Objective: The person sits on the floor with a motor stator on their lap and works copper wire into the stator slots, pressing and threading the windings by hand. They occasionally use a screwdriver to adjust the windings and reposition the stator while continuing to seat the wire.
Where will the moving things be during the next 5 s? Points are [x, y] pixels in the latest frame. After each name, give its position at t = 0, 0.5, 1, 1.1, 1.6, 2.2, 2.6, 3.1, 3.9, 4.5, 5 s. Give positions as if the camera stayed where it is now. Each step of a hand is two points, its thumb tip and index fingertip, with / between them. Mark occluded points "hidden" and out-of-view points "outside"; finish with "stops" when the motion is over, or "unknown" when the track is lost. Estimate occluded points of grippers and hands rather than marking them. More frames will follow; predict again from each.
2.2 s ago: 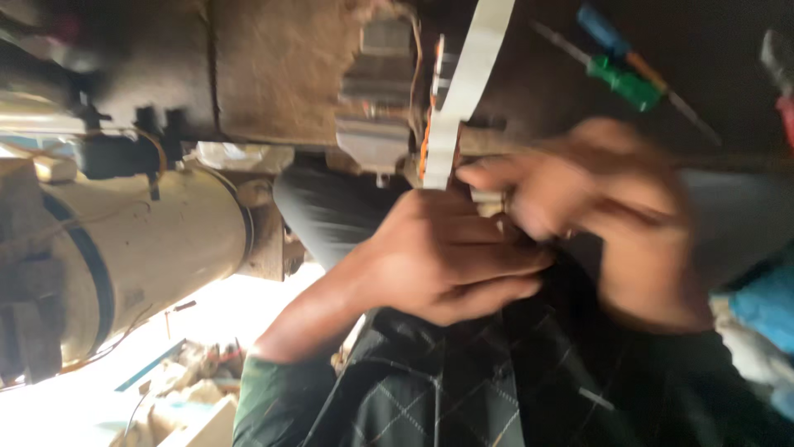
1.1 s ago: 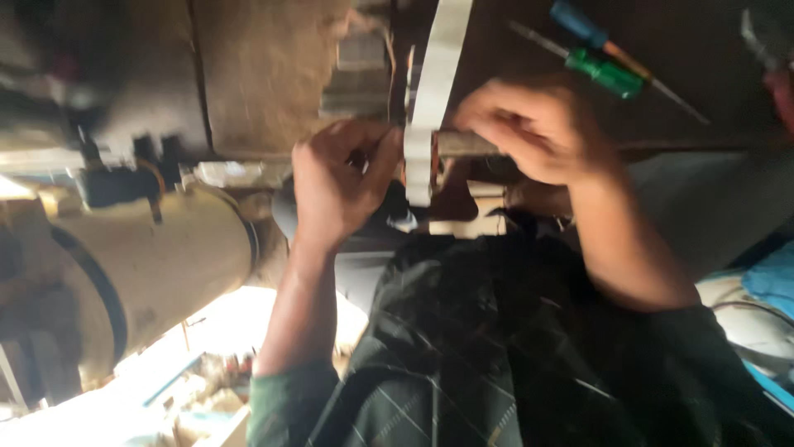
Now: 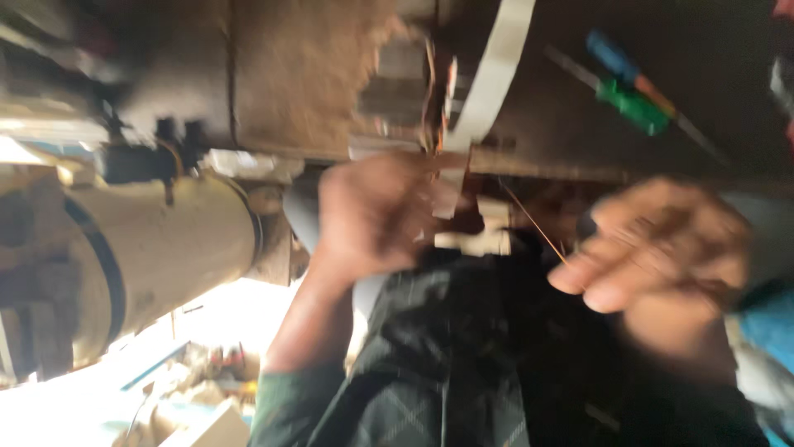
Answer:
thin copper wire: [536, 225] [550, 251] [514, 178] hidden hidden hidden hidden hidden hidden hidden hidden
left hand: [445, 197]/[445, 191] [502, 251]/[492, 241] [524, 254]/[519, 240] [488, 197]/[485, 195] [456, 188]/[451, 185] [433, 136]/[432, 130] [439, 175]/[436, 175] [422, 161]/[424, 164] [486, 252]/[485, 238] [432, 173]/[433, 170] [420, 156]/[417, 157]
right hand: [636, 274]/[588, 267] [637, 258]/[606, 272] [608, 195]/[584, 172] [574, 196]/[547, 176] [567, 160]/[558, 163] [580, 154]/[569, 147] [543, 159]/[534, 160] [518, 150]/[509, 153] [568, 234]/[534, 232] [516, 168]/[500, 170] [519, 162]/[504, 161]

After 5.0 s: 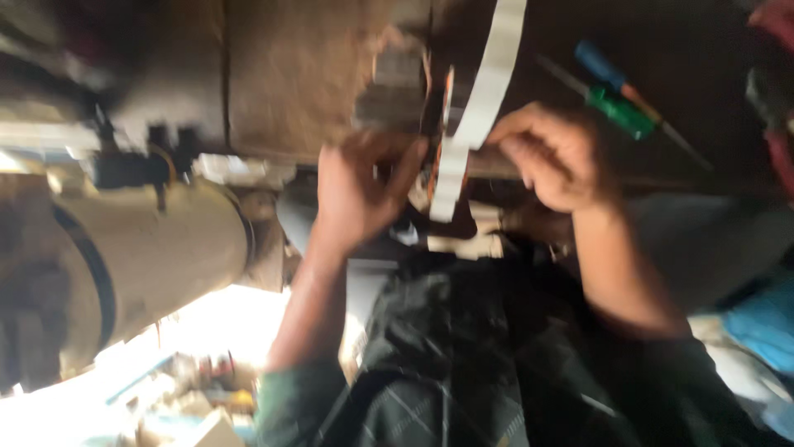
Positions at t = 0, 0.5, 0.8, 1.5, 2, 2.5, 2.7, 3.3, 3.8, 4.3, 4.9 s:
thin copper wire: hidden hidden hidden [514, 182] [525, 203] [562, 233] [578, 246] [546, 209] [520, 179] [543, 172] [546, 190]
left hand: [431, 159]/[428, 160] [432, 157]/[430, 153] [467, 233]/[475, 233] [424, 145]/[421, 148] [428, 148]/[434, 149] [427, 148]/[429, 147] [486, 230]/[495, 231] [501, 246]/[498, 232] [534, 260]/[549, 253] [548, 280]/[544, 268] [509, 253]/[509, 238]
right hand: [522, 164]/[507, 163] [525, 178]/[509, 175] [544, 200]/[528, 198] [563, 212]/[541, 215] [572, 174]/[544, 190] [547, 178]/[527, 169] [701, 277]/[651, 275] [589, 229]/[561, 227] [606, 204]/[588, 190] [614, 225]/[593, 207] [591, 182]/[571, 171]

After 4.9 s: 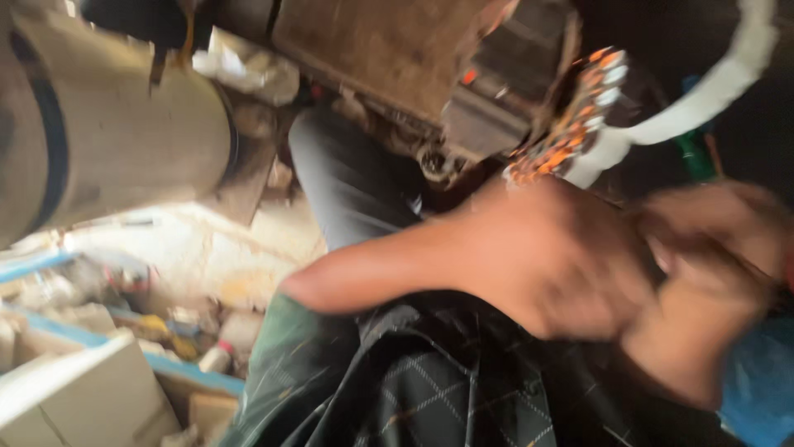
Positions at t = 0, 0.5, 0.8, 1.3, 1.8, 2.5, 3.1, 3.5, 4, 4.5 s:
thin copper wire: [639, 222] [637, 238] [637, 248] [623, 247] [634, 267] hidden hidden hidden hidden hidden
left hand: [621, 277]/[623, 261] [598, 239]/[586, 238] [538, 186]/[541, 183] [549, 199]/[553, 195] [549, 231]/[546, 229] [533, 190]/[538, 190] [534, 136]/[523, 134] [539, 175]/[539, 173] [531, 166]/[523, 167] [540, 164]/[537, 166]
right hand: [681, 228]/[660, 211] [616, 223]/[597, 212] [706, 312]/[665, 297] [689, 292]/[648, 275] [693, 321]/[664, 323] [596, 202]/[584, 192] [597, 200]/[571, 194] [598, 186]/[574, 180] [593, 200]/[584, 176] [591, 193]/[570, 183]

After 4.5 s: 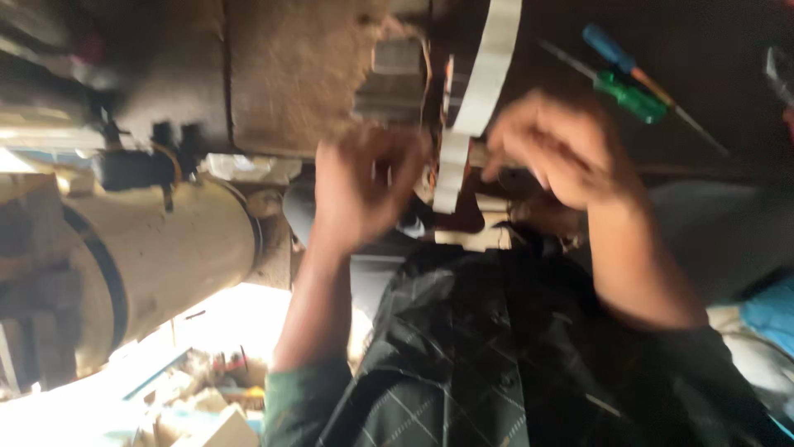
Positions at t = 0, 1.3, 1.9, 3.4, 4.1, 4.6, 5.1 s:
blue-handled screwdriver with orange shaft: [653, 87] [653, 87] [653, 87] [653, 87] [653, 87] [653, 87] [786, 60]
left hand: [447, 163]/[447, 164] [494, 253]/[506, 240] [470, 199]/[472, 185] [438, 162]/[433, 161] [398, 277]/[398, 261] outside/[379, 418] [362, 240]/[359, 159]
right hand: [529, 166]/[509, 163] [561, 229]/[548, 224] [534, 162]/[512, 160] [528, 151]/[512, 150] [665, 124]/[655, 122] [678, 118]/[700, 91] [736, 100]/[737, 81]

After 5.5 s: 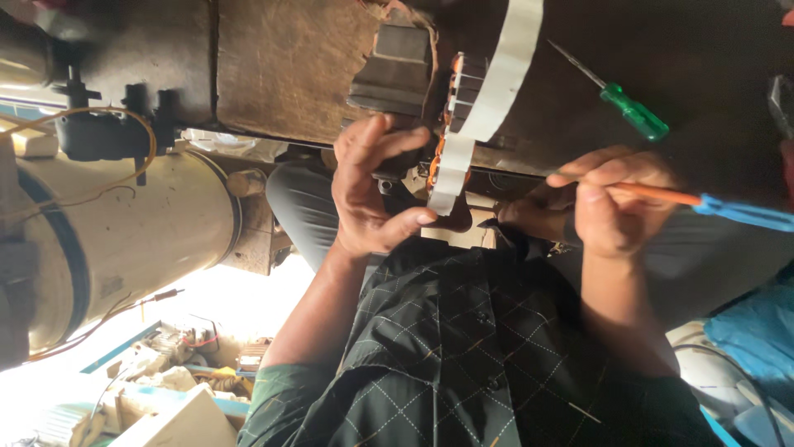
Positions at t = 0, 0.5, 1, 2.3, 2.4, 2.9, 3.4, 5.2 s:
blue-handled screwdriver with orange shaft: [664, 195] [619, 177] [607, 181] [645, 171] [647, 174] [638, 179] [600, 176] hidden
left hand: [438, 218]/[380, 117] [449, 214]/[401, 118] [436, 212]/[380, 114] [480, 162]/[403, 121] [478, 162]/[403, 126] [479, 161]/[421, 133] [479, 167]/[428, 147] [451, 235]/[418, 142]
right hand: [594, 184]/[606, 171] [566, 174]/[573, 159] [582, 172]/[598, 155] [573, 156]/[588, 143] [574, 157]/[588, 145] [547, 162]/[555, 151] [517, 164]/[528, 161] [555, 157]/[573, 122]

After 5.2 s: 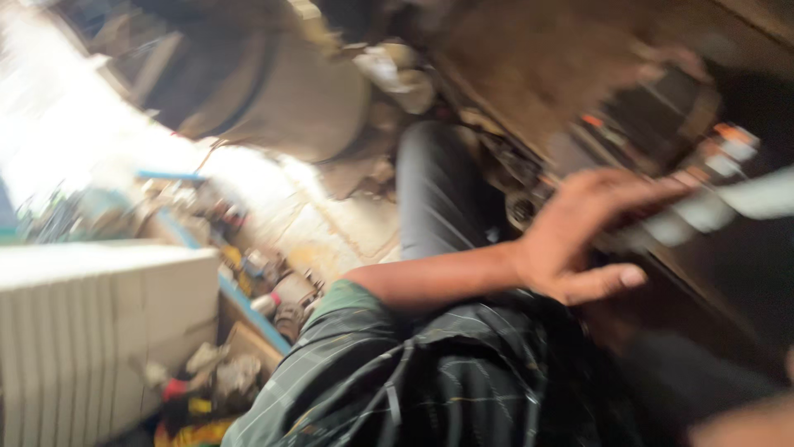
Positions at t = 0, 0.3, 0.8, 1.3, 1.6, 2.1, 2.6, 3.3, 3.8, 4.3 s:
thin copper wire: hidden hidden [717, 371] [786, 274] hidden hidden hidden hidden hidden [766, 390]
left hand: [629, 276]/[660, 187] [677, 281]/[686, 195] [691, 381]/[722, 366] [712, 224]/[705, 220] [713, 287]/[696, 281] [701, 270]/[717, 263] outside [701, 196]/[693, 182] [695, 404]/[733, 394] [687, 333]/[712, 325]
right hand: [730, 274]/[766, 256] [697, 247]/[728, 236] outside outside [793, 321]/[773, 305] outside/[779, 288] outside outside outside outside

